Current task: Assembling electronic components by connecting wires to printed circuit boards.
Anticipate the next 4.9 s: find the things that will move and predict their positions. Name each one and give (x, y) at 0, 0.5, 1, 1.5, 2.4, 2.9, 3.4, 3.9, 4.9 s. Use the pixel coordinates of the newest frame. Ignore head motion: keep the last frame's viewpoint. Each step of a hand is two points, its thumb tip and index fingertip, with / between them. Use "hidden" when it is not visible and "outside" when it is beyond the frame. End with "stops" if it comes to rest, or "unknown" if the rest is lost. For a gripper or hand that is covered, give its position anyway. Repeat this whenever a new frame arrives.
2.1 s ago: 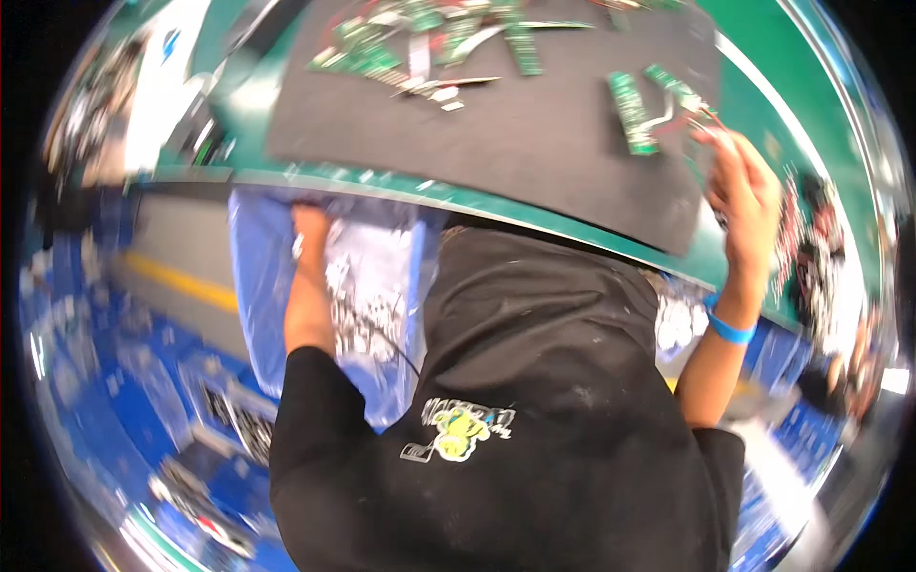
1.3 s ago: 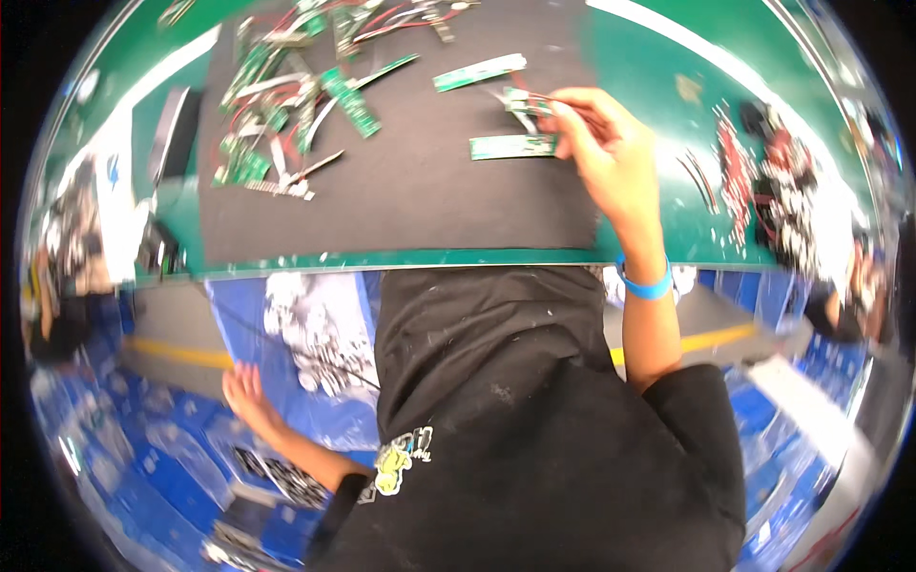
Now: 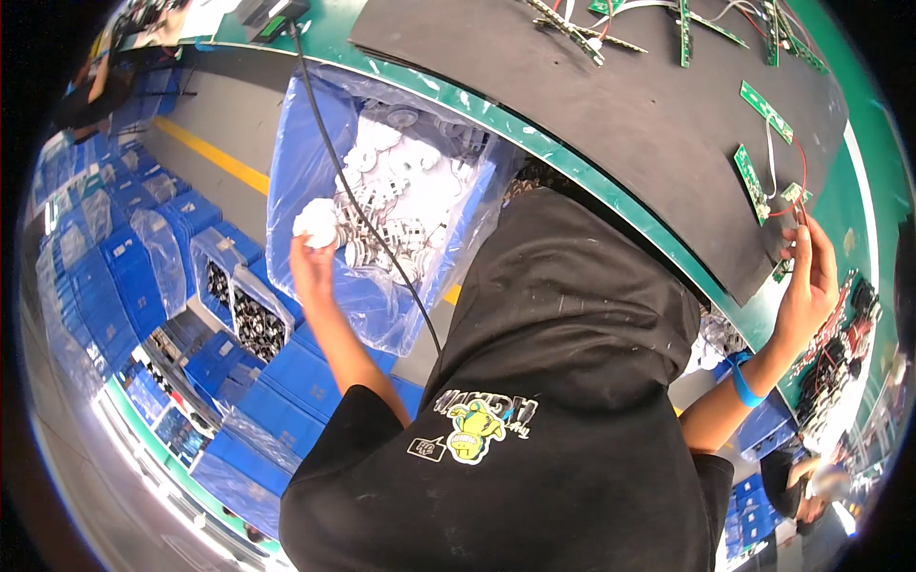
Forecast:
white motor assembly with wires: (315, 223) (150, 296) hidden (785, 145) (708, 159) (704, 143) (726, 126) stops
white motor assembly with wires: hidden (262, 215) outside hidden hidden (848, 300) (865, 236) (847, 271) (847, 271)
wired pair of green circuit boards: (760, 147) (760, 147) (760, 147) (760, 147) (760, 147) (760, 147) (760, 147) (774, 149) (627, 138)
wired pair of green circuit boards: (792, 217) (782, 181) (843, 254) stops
left hand: (301, 232)/(307, 218) (142, 324)/(128, 300) unknown
right hand: (801, 234)/(801, 215) (784, 213)/(788, 190) unknown

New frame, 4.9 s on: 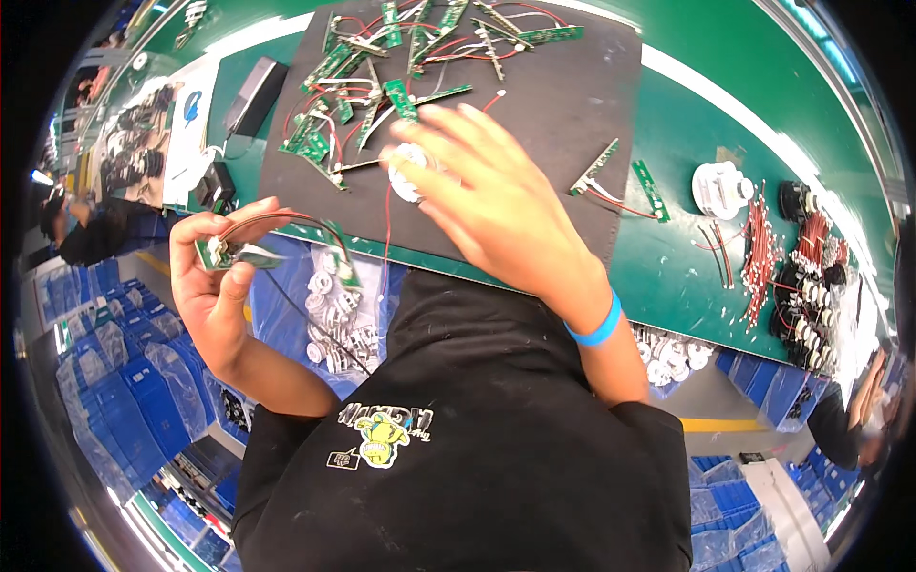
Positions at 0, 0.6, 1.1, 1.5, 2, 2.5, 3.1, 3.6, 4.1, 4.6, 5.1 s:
wired pair of green circuit boards: (272, 250) (295, 244) (384, 243) (410, 262) (399, 285) (376, 295) (326, 207) (398, 221) (421, 225) (428, 224) (417, 230)
left hand: (243, 270)/(216, 220) (235, 228)/(292, 163) (371, 212)/(394, 163) (395, 222)/(421, 176) (405, 261)/(435, 230) (373, 265)/(408, 263) (308, 159)/(359, 114) (377, 179)/(429, 155) (405, 187)/(448, 163) (422, 191)/(452, 166) (417, 192)/(450, 171)
right hand: (438, 182)/(417, 149) (419, 134)/(400, 108) (422, 214)/(421, 195) (450, 226)/(436, 202) (433, 253)/(415, 227) (394, 123)/(398, 107) (515, 153)/(512, 143) (452, 213)/(449, 198) (453, 205)/(453, 189) stops

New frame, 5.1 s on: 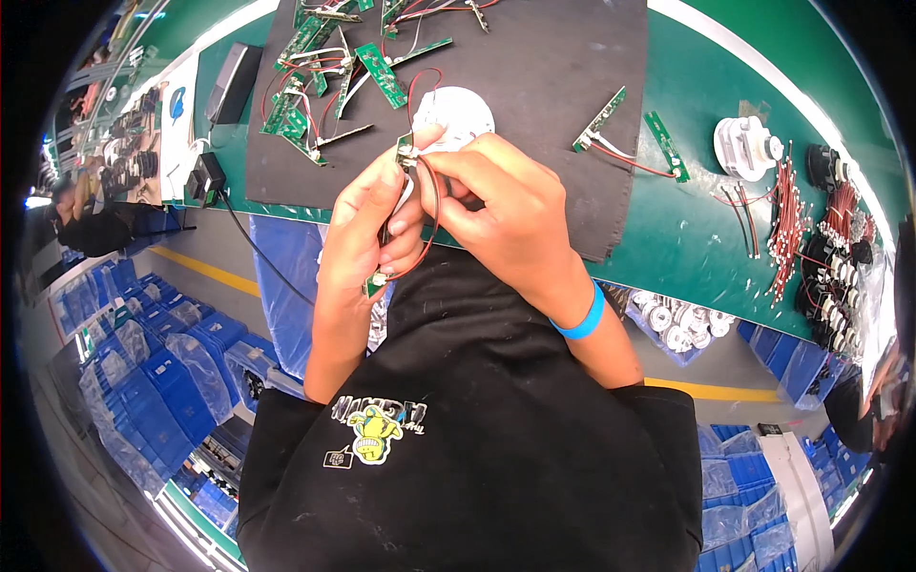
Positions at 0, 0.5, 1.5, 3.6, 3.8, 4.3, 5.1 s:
white motor assembly with wires: (454, 119) (454, 119) outside outside stops
wired pair of green circuit boards: (401, 203) (399, 205) hidden outside stops
wired pair of green circuit boards: (633, 139) (633, 139) (600, 129) (452, 166) (424, 127) (466, 130) (506, 162)
red and black connector wire: hidden hidden (770, 235) (745, 193) (604, 144) (579, 153) (576, 151)
left hand: (390, 162)/(432, 134) (394, 165)/(435, 142) outside (439, 117)/(467, 129) (411, 93)/(437, 103) (439, 109)/(453, 104) (469, 130)/(485, 131)
right hand: (433, 175)/(437, 159) (433, 181)/(438, 167) (622, 145)/(610, 133) (748, 198)/(751, 186) (591, 145)/(587, 132) (557, 146)/(553, 138) (554, 147)/(555, 138)

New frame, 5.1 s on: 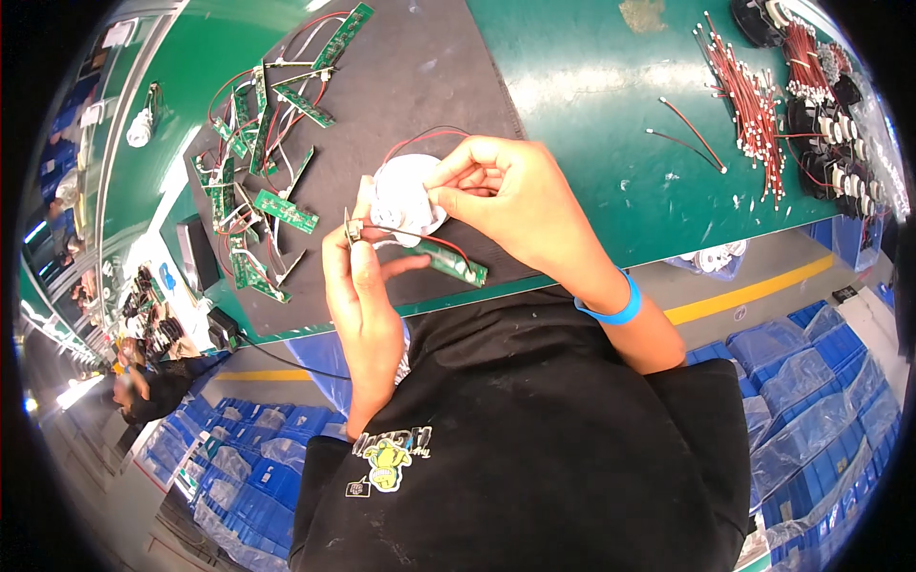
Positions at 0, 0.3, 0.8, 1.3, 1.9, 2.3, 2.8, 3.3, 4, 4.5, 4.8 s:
wired pair of green circuit boards: (401, 246) (348, 253) (367, 270) (403, 280) (415, 283) (426, 279) (421, 290) (400, 281) (416, 275) (423, 285) (418, 286)
red and black connector wire: (461, 190) (477, 190) (477, 190) (477, 190) (477, 190) (477, 190) (477, 190) (477, 190) (448, 194) (429, 198) (434, 190)
left hand: (354, 241)/(374, 224) (294, 276)/(318, 242) (295, 286)/(337, 245) (323, 273)/(378, 229) (332, 282)/(398, 235) (343, 267)/(403, 228) (365, 268)/(420, 240) (316, 254)/(393, 230) (341, 254)/(420, 215) (367, 261)/(412, 211) (375, 254)/(415, 209)
right hand: (442, 196)/(440, 186) (500, 147)/(505, 129) (505, 123)/(502, 95) (475, 169)/(447, 123) (392, 241)/(387, 227) (396, 252)/(376, 251) (404, 257)/(387, 239) (530, 230)/(517, 181) (420, 254)/(407, 240) (429, 254)/(424, 249) (424, 249)/(424, 238)

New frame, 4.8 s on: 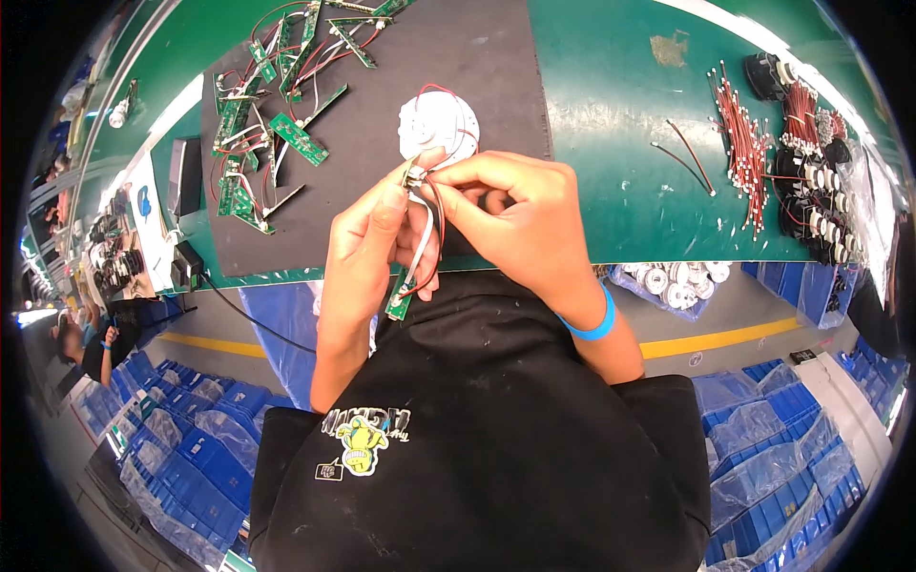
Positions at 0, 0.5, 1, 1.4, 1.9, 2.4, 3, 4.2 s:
white motor assembly with wires: (438, 127) (428, 124) hidden hidden hidden (140, 69) stops
white motor assembly with wires: hidden hidden hidden hidden hidden hidden (319, 286) (465, 130)
wired pair of green circuit boards: (415, 240) (365, 50) hidden hidden hidden (137, 101) stops
wired pair of green circuit boards: (326, 104) (326, 104) (326, 104) (326, 104) (326, 104) (326, 104) (443, 135) (390, 266)
red and black connector wire: (461, 144) (406, 90) hidden hidden hidden hidden hidden hidden
left hand: (395, 182)/(437, 158) (352, 49)/(368, 46) outside (166, 306)/(166, 300) (376, 312)/(358, 299) (384, 325)/(366, 315) (338, 322)/(284, 237) (399, 311)/(371, 272)
right hand: (442, 191)/(444, 181) (498, 169)/(507, 126) (510, 183)/(500, 163) (534, 171)/(523, 161) (507, 129)/(507, 127) (352, 54)/(318, 36) (476, 116)/(482, 111) (504, 171)/(502, 159)

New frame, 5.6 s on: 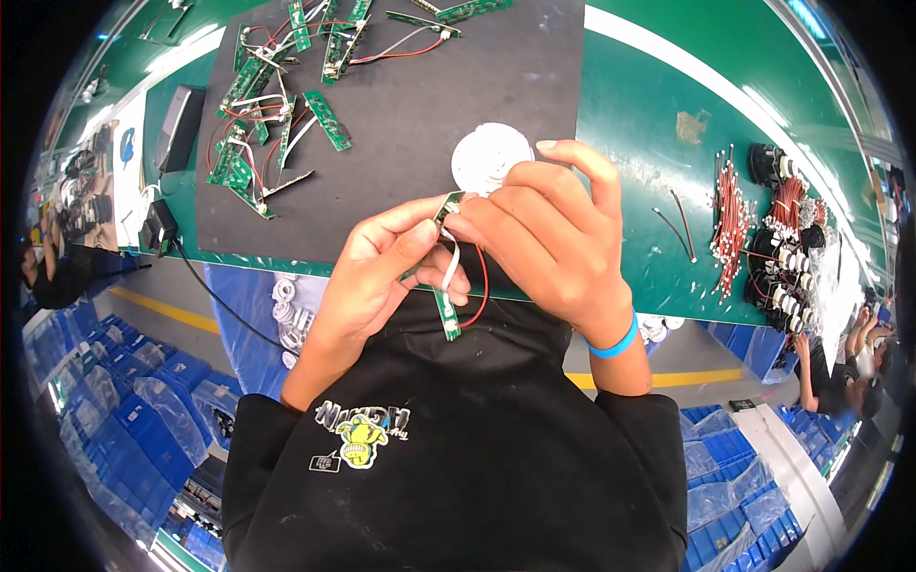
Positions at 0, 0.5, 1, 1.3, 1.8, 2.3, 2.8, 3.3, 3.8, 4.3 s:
white motor assembly with wires: (491, 159) (491, 159) (491, 159) (491, 159) (491, 159) (491, 159) (491, 159) (480, 130) outside outside
wired pair of green circuit boards: (451, 265) (435, 277) (423, 240) (405, 245) (437, 245) (458, 252) (453, 257) (460, 96) outside hidden
left hand: (423, 224)/(467, 209) (433, 239)/(469, 225) (376, 187)/(440, 176) (373, 177)/(437, 167) (399, 186)/(460, 170) (439, 208)/(483, 187) (448, 220)/(480, 197) (499, 79)/(519, 52) outside (228, 304)/(232, 301)
right hand: (480, 224)/(486, 210) (470, 242)/(466, 218) (551, 223)/(558, 188) (584, 200)/(588, 188) (560, 206)/(565, 193) (490, 228)/(496, 211) (479, 226)/(489, 214) (553, 208)/(560, 183) (517, 241)/(512, 253) (559, 224)/(554, 240)

